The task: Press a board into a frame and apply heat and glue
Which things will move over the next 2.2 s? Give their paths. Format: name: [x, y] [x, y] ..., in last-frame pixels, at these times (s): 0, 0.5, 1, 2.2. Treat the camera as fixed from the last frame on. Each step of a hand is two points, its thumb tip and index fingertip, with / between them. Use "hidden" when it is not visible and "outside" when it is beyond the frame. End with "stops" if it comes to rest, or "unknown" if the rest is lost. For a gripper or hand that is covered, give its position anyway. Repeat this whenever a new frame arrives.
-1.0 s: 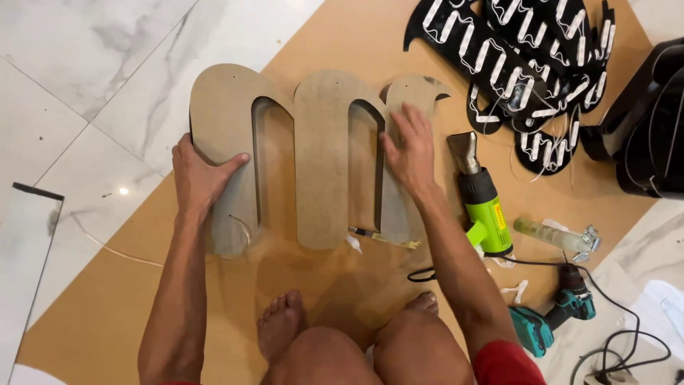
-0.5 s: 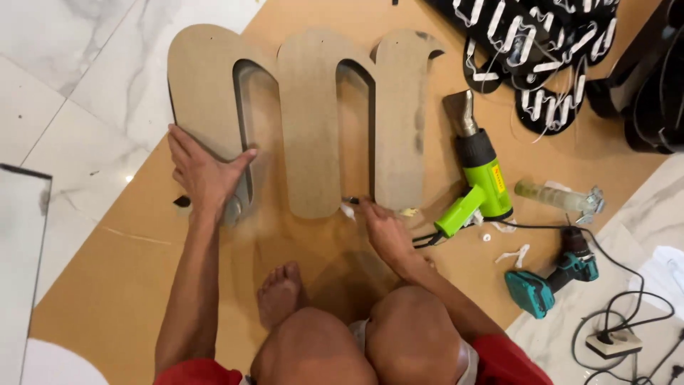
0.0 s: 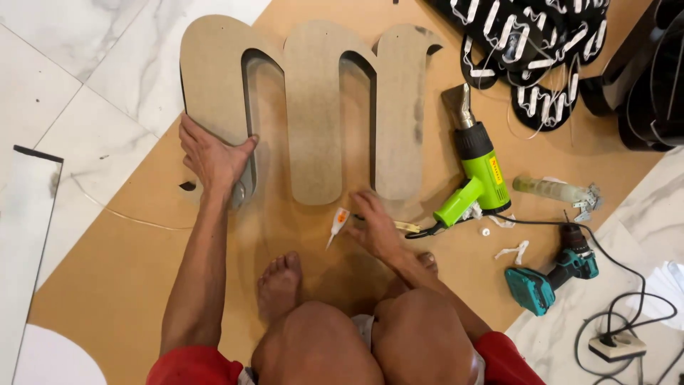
small white glue bottle: [339, 222] [337, 222] [375, 216] [391, 143]
left hand: [257, 141]/[183, 113] [251, 121]/[177, 105] [250, 129]/[185, 114] [198, 136]/[187, 127]
right hand: [353, 228]/[353, 194] [344, 233]/[328, 223] [365, 221]/[359, 210] [389, 143]/[394, 130]

